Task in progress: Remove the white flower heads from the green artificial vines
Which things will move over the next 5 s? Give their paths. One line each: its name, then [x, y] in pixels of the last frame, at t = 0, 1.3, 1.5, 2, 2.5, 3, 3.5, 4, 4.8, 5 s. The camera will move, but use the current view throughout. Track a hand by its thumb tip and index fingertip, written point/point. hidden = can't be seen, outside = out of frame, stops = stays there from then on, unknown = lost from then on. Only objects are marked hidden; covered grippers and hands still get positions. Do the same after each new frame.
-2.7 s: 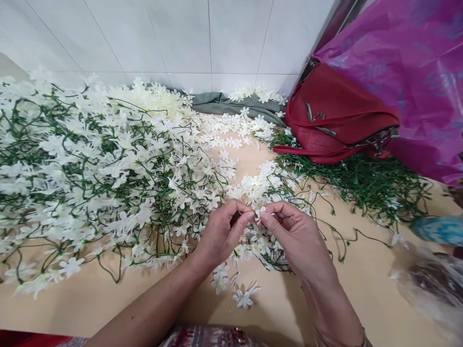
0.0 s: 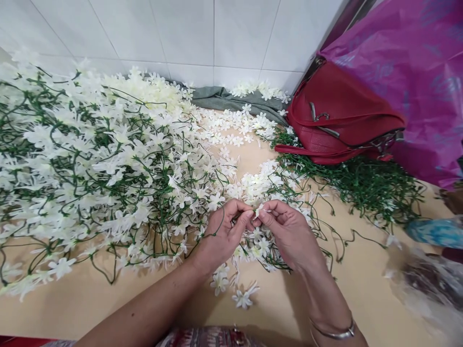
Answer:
white flower head: [259, 209] [238, 193] [239, 192] [249, 205] [249, 202] [234, 190] [250, 203] [255, 203] [251, 198] [248, 197]
left hand: [251, 212]/[252, 219] [237, 196]/[233, 208] [244, 203]/[234, 204] [247, 209]/[246, 205] [254, 210]/[245, 209] [241, 201]/[236, 200] [248, 207]/[250, 205] [251, 210]/[251, 198] [253, 206]/[250, 203] [249, 202]/[244, 202]
right hand: [256, 211]/[260, 215] [260, 191]/[256, 192] [270, 191]/[269, 193] [256, 209]/[253, 217] [258, 206]/[257, 212] [261, 206]/[261, 213] [258, 211]/[259, 220] [260, 211]/[261, 220] [261, 201]/[258, 206] [259, 202]/[257, 207]

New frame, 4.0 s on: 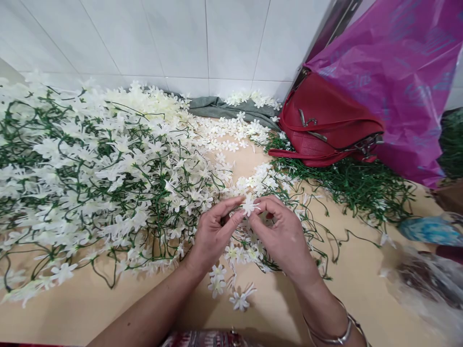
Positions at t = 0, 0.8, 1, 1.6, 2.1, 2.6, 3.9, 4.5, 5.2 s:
white flower head: [249, 205] [245, 200] [242, 200] [238, 198] [239, 199] [240, 199] [234, 195] [246, 200] [247, 209]
left hand: [245, 212]/[245, 201] [246, 208]/[244, 205] [242, 204]/[239, 204] [238, 202]/[233, 208] [239, 202]/[236, 211] [244, 205]/[236, 212] [243, 204]/[231, 212] [232, 198]/[236, 199] [241, 209]/[244, 205]
right hand: [254, 212]/[255, 221] [254, 203]/[251, 208] [252, 204]/[250, 209] [251, 205]/[251, 209] [250, 205]/[251, 209] [249, 209]/[243, 210] [248, 206]/[247, 211] [256, 201]/[256, 200] [248, 210]/[254, 209]

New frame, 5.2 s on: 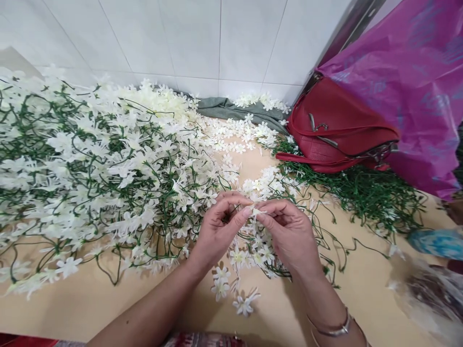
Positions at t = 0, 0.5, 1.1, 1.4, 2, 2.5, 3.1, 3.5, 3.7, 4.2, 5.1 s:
green artificial vine with white flowers: [250, 251] [252, 250] [250, 249] [247, 250] [256, 250] [251, 250] [252, 252] [251, 271] [251, 274] [249, 269] [250, 269]
white flower head: [255, 212] [255, 211] [270, 210] [250, 229] [271, 223] [274, 215] [263, 227] [257, 249] [261, 250] [275, 212] [264, 215]
left hand: [250, 212]/[252, 208] [252, 214]/[256, 213] [219, 205]/[229, 183] [226, 212]/[231, 180] [255, 224]/[272, 211] [242, 201]/[243, 215] [243, 204]/[245, 211] [237, 196]/[236, 191] [233, 193]/[240, 189] [246, 205]/[246, 193] [254, 219]/[260, 216]
right hand: [256, 213]/[262, 213] [257, 211]/[256, 211] [266, 211]/[270, 212] [245, 231]/[249, 231] [268, 225]/[272, 225] [276, 215]/[278, 215] [262, 227]/[264, 228] [255, 244]/[258, 246] [260, 247]/[263, 248] [274, 212]/[275, 212] [264, 216]/[265, 218]

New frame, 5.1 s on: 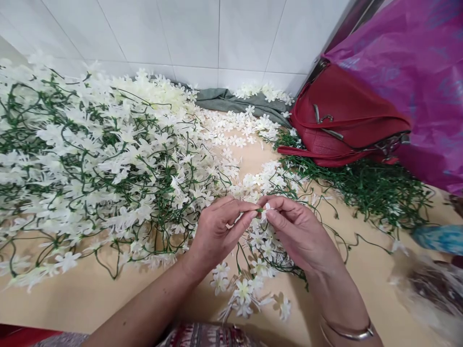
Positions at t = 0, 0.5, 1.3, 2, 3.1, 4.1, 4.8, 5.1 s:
white flower head: [265, 210] [266, 215] [258, 212] [256, 204] [225, 177] [236, 182] [238, 186] [237, 186]
left hand: [254, 214]/[261, 211] [257, 216]/[261, 217] [254, 215]/[257, 220] [248, 210]/[250, 208] [226, 192]/[242, 193] [241, 201]/[242, 198] [242, 199]/[242, 204] [242, 200]/[236, 208]
right hand: [265, 212]/[266, 213] [266, 212]/[263, 215] [258, 211]/[259, 217] [261, 208]/[260, 207] [265, 179]/[258, 178] [248, 193]/[249, 196] [255, 187]/[255, 192] [267, 164]/[268, 168]

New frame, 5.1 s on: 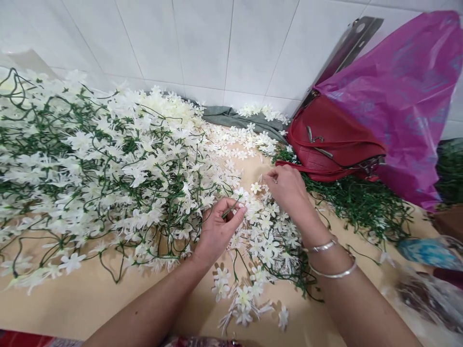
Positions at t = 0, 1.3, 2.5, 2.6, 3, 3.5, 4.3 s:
white flower head: [250, 207] [244, 204] [246, 204] [248, 206] [263, 201] [270, 206] [283, 210]
left hand: [245, 208]/[238, 216] [243, 203]/[241, 206] [244, 204]/[245, 206] [243, 204]/[247, 203] [219, 180]/[236, 179] [236, 186]/[254, 193] [251, 210]/[260, 206]
right hand: [267, 176]/[267, 179] [246, 203]/[255, 196] [251, 204]/[251, 204] [253, 203]/[253, 206] [263, 199]/[267, 202] [268, 205]/[272, 207] [281, 209]/[282, 210]

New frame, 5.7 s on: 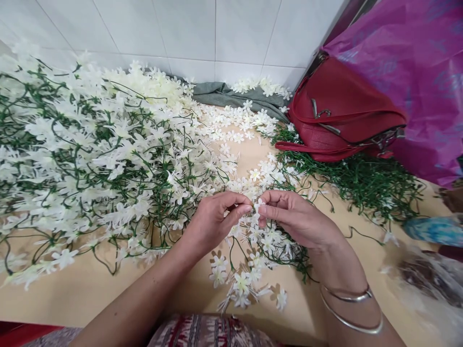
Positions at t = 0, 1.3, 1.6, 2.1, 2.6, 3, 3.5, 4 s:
green artificial vine with white flowers: [245, 256] [244, 256] [243, 256] [243, 256] [244, 256] [243, 256] [242, 256] [248, 278]
white flower head: [258, 206] [251, 205] [251, 207] [252, 205] [248, 202] [250, 201] [248, 204] [169, 109]
left hand: [249, 207]/[250, 211] [245, 206]/[247, 209] [246, 206]/[248, 209] [247, 207]/[249, 212] [246, 204]/[246, 209] [247, 205]/[247, 210] [246, 206]/[244, 212] [174, 167]/[162, 132]
right hand: [256, 210]/[260, 212] [251, 207]/[254, 212] [251, 208]/[254, 212] [250, 205]/[253, 213] [247, 202]/[250, 209] [249, 199]/[253, 209] [245, 201]/[250, 208] [262, 203]/[263, 203]

